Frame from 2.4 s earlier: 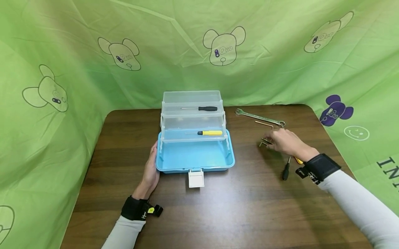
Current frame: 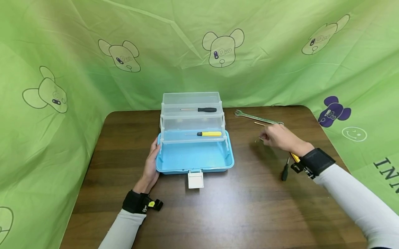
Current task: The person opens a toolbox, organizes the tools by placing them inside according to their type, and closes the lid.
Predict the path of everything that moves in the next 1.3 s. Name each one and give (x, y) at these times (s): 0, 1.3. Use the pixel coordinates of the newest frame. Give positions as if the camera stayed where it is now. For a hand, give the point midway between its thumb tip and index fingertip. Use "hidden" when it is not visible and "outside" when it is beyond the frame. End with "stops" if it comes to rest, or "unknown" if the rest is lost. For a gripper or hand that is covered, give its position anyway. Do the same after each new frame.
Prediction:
short silver hex key: (258, 139) (211, 94)
right hand: (270, 140) (219, 93)

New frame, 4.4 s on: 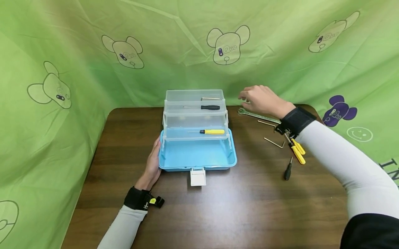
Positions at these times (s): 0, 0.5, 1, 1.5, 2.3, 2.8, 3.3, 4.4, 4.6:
medium silver hex key: (274, 143) (274, 143) (274, 143) (273, 142) (273, 142) (272, 142) (269, 144) (251, 112) (244, 105)
right hand: (246, 101) (266, 118) (273, 135) (279, 145) (280, 144) (284, 146) (281, 147) (264, 113) (256, 107)

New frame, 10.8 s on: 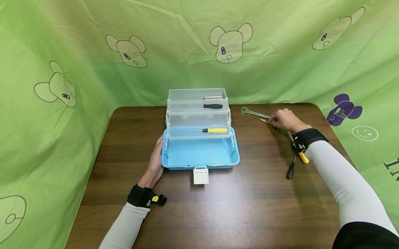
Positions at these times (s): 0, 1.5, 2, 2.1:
long brass-toned hex key: (269, 122) (264, 105) (246, 92) (243, 89)
right hand: (278, 123) (273, 105) (256, 92) (251, 89)

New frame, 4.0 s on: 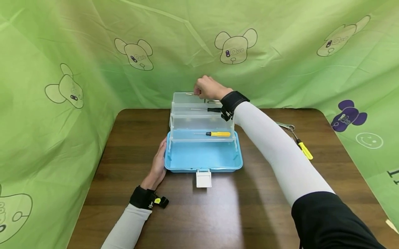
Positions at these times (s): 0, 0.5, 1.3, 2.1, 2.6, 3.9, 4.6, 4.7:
right hand: (204, 94) (206, 93) (207, 94) (240, 95) (269, 111) (300, 169) (296, 174) (297, 174)

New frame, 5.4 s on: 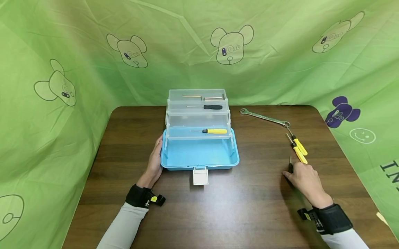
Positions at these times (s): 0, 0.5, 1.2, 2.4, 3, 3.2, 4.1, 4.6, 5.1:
short black-handled screwdriver: (291, 167) (287, 166) (284, 165) (270, 129) (248, 108) (240, 104) (210, 104) (206, 106) (206, 107)
right hand: (295, 175) (296, 175) (293, 172) (277, 132) (258, 111) (250, 106) (218, 105) (214, 108) (213, 109)

